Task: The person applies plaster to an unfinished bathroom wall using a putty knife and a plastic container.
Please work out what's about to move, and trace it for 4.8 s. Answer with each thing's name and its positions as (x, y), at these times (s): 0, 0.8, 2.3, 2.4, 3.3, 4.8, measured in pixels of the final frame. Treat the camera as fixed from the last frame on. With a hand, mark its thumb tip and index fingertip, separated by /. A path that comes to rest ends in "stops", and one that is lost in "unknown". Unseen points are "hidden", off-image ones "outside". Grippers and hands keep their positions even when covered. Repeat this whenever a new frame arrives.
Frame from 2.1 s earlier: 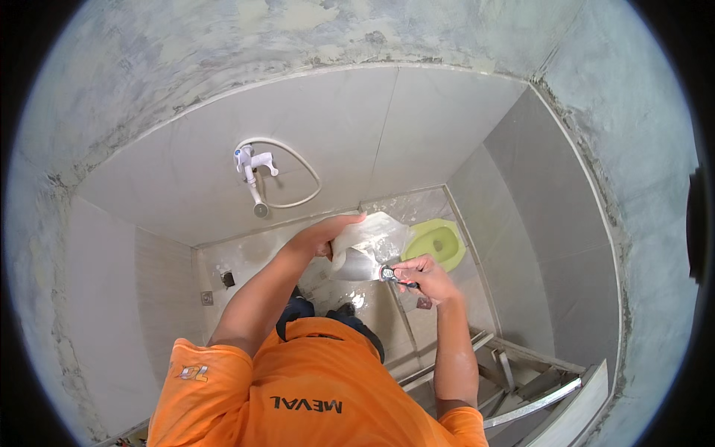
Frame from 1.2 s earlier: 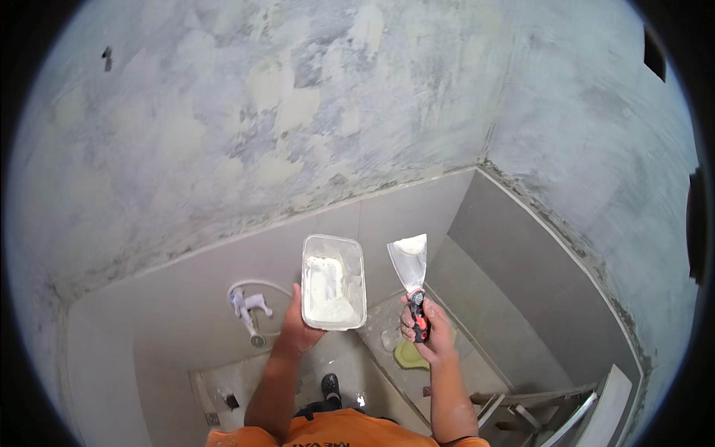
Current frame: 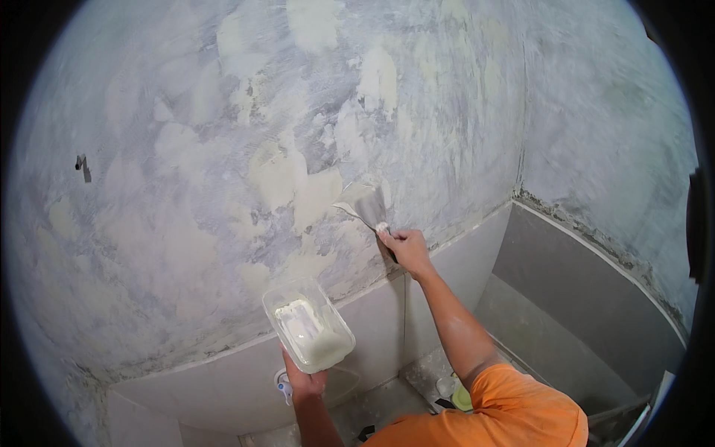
clear plastic plaster container: (308, 325) (326, 322) (328, 337) (331, 335) (332, 342) (311, 356)
putty knife with black and red handle: (377, 222) (383, 242) (413, 261) (405, 259) (393, 248) (403, 256)
left hand: (278, 341)/(298, 324) (301, 336)/(319, 318) (304, 356)/(319, 340) (304, 355)/(319, 339) (309, 366)/(323, 347) (286, 379)/(302, 363)
right hand: (385, 233)/(394, 245) (391, 251)/(400, 260) (420, 274)/(429, 286) (411, 272)/(419, 280) (395, 262)/(401, 276) (406, 257)/(396, 274)

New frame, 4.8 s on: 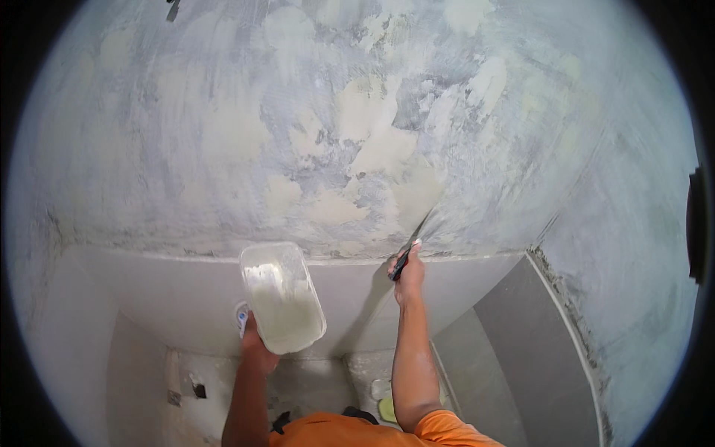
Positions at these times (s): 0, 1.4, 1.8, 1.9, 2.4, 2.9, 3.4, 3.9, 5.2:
clear plastic plaster container: (281, 297) (237, 301) (177, 307) (168, 304) (204, 310) (176, 312) (180, 315) (211, 321) (222, 324)
putty knife with black and red handle: (413, 244) (347, 286) (313, 246) (287, 253) (375, 237) (329, 276) (270, 286) (298, 301) (279, 361)
left hand: (246, 310)/(268, 301) (247, 336)/(219, 298) (175, 327)/(172, 304) (163, 318)/(171, 301) (175, 318)/(198, 305) (173, 325)/(170, 309) (161, 323)/(177, 309) (183, 327)/(204, 316) (190, 333)/(210, 306)
right hand: (415, 247)/(398, 257) (331, 297)/(326, 300) (284, 255)/(308, 257) (266, 272)/(290, 271) (347, 248)/(361, 251) (305, 293)/(331, 286) (263, 309)/(292, 294) (298, 331)/(297, 325) (296, 373)/(299, 367)

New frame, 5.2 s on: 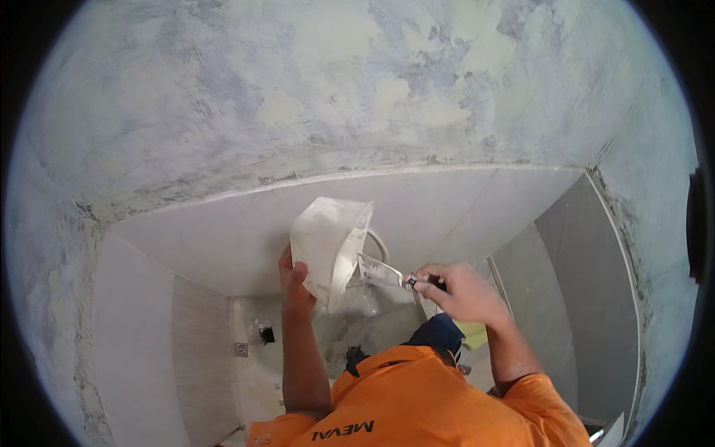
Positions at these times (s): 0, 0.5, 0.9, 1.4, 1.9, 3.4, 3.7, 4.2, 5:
clear plastic plaster container: (330, 248) (347, 257) (338, 261) (389, 236) (493, 218) (478, 180) (469, 182) (496, 188) (526, 179)
putty knife with black and red handle: (400, 278) (358, 297) (378, 299) (474, 242) (557, 248) (539, 161) (505, 191) (562, 178) (566, 209)
left hand: (297, 266)/(308, 233) (332, 255)/(333, 239) (314, 255)/(327, 247) (349, 227)/(380, 219) (468, 201)/(489, 204) (468, 177)/(462, 170) (461, 185)/(454, 176) (487, 183)/(484, 181) (515, 172)/(512, 173)
right hand: (421, 288)/(420, 281) (376, 301)/(385, 301) (401, 293)/(396, 300) (485, 266)/(468, 267) (567, 268)/(547, 266) (526, 176)/(536, 174) (512, 217)/(513, 203) (554, 189)/(553, 188) (566, 233)/(562, 225)

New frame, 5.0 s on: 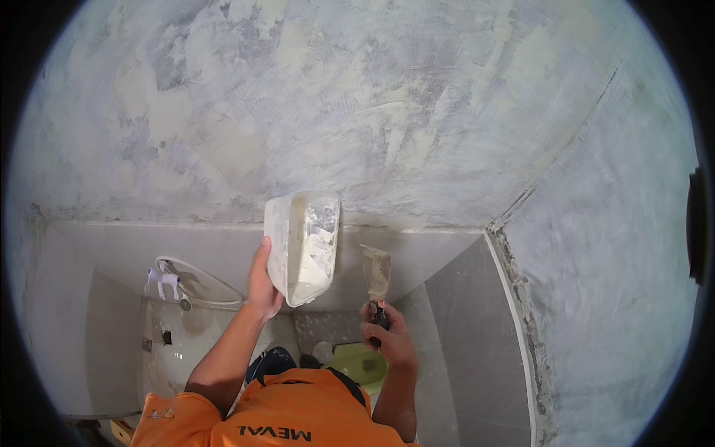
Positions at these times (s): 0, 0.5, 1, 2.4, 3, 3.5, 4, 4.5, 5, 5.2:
clear plastic plaster container: (303, 246) (314, 262) (251, 258) (113, 294) (169, 297) (217, 315) (228, 327) (258, 336) (341, 327) (376, 322)
putty knife with black and red handle: (378, 293) (351, 284) (289, 273) (151, 331) (162, 325) (185, 338) (207, 368) (247, 380) (355, 375) (408, 368)
left hand: (263, 239)/(292, 236) (271, 254)/(297, 247) (215, 262)/(227, 246) (95, 325)/(107, 297) (141, 297)/(168, 282) (184, 304)/(214, 302) (192, 311)/(232, 310) (224, 324)/(263, 322) (304, 322)/(340, 309) (340, 319)/(366, 304)
right hand: (364, 326)/(363, 313) (354, 292)/(339, 305) (299, 289)/(290, 304) (171, 344)/(161, 328) (176, 353)/(172, 332) (188, 369)/(196, 350) (212, 399)/(222, 381) (252, 403)/(262, 385) (363, 396)/(371, 378) (412, 393)/(422, 374)

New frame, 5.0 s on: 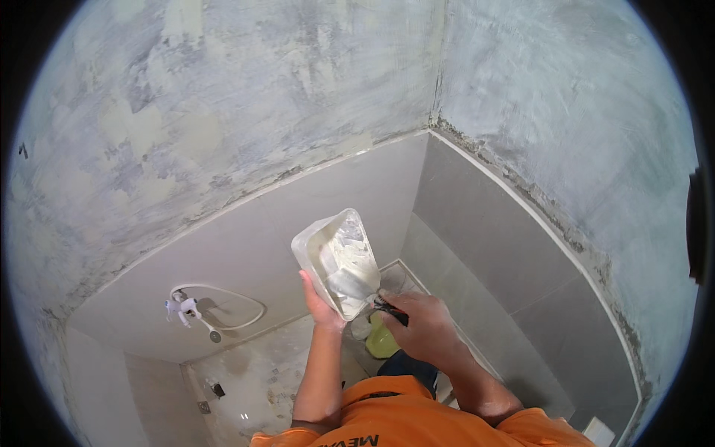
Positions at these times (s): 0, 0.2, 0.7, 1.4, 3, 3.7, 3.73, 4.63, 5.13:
clear plastic plaster container: (336, 263) (369, 246) (404, 217) (383, 174) (286, 164) (289, 159) (292, 158) (291, 156) (316, 98)
putty knife with black and red handle: (366, 295) (415, 264) (455, 241) (475, 177) (373, 151) (388, 123) (391, 107) (357, 120) outside
left hand: (299, 272)/(328, 248) (331, 254)/(353, 235) (368, 220)/(393, 207) (362, 187)/(387, 173) (261, 179)/(276, 163) (264, 172)/(279, 158) (265, 170)/(281, 156) (264, 167)/(282, 153) (270, 114)/(298, 99)
right hand: (387, 315)/(385, 292) (434, 289)/(434, 265) (479, 255)/(467, 249) (491, 191)/(476, 193) (371, 169)/(388, 150) (382, 143)/(396, 129) (385, 126)/(400, 114) (357, 141)/(364, 134) outside

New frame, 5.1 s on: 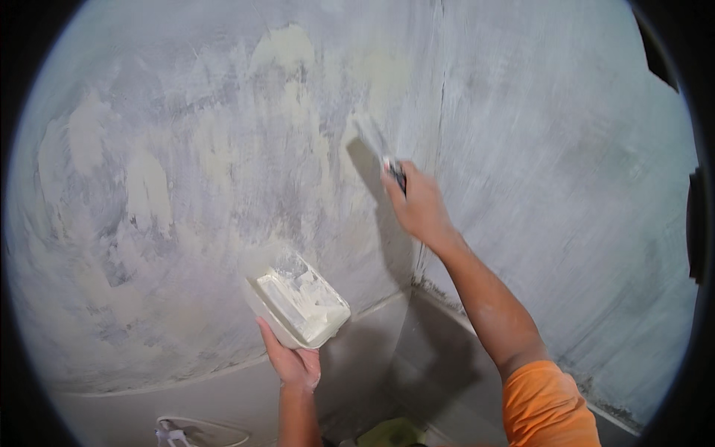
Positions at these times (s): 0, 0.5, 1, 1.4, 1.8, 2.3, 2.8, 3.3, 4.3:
clear plastic plaster container: (297, 301) (290, 309) (293, 300) (291, 300) (286, 301) (304, 299) (318, 296) (306, 294) (284, 310)
putty knife with black and red handle: (383, 156) (403, 171) (414, 67) (462, 173) (417, 213) (443, 185) (473, 136) (481, 138) (432, 244)
left hand: (254, 322)/(279, 297) (240, 334)/(278, 305) (240, 319)/(284, 293) (237, 317)/(281, 292) (229, 319)/(272, 295) (246, 315)/(292, 292) (259, 309)/(304, 289) (250, 309)/(293, 291) (235, 328)/(269, 303)
right hand: (388, 176)/(395, 171) (423, 212)/(425, 188) (451, 108)/(452, 94) (492, 197)/(486, 180) (433, 247)/(435, 236) (452, 212)/(456, 193) (487, 166)/(489, 152) (498, 173)/(499, 164) (456, 260)/(461, 255)

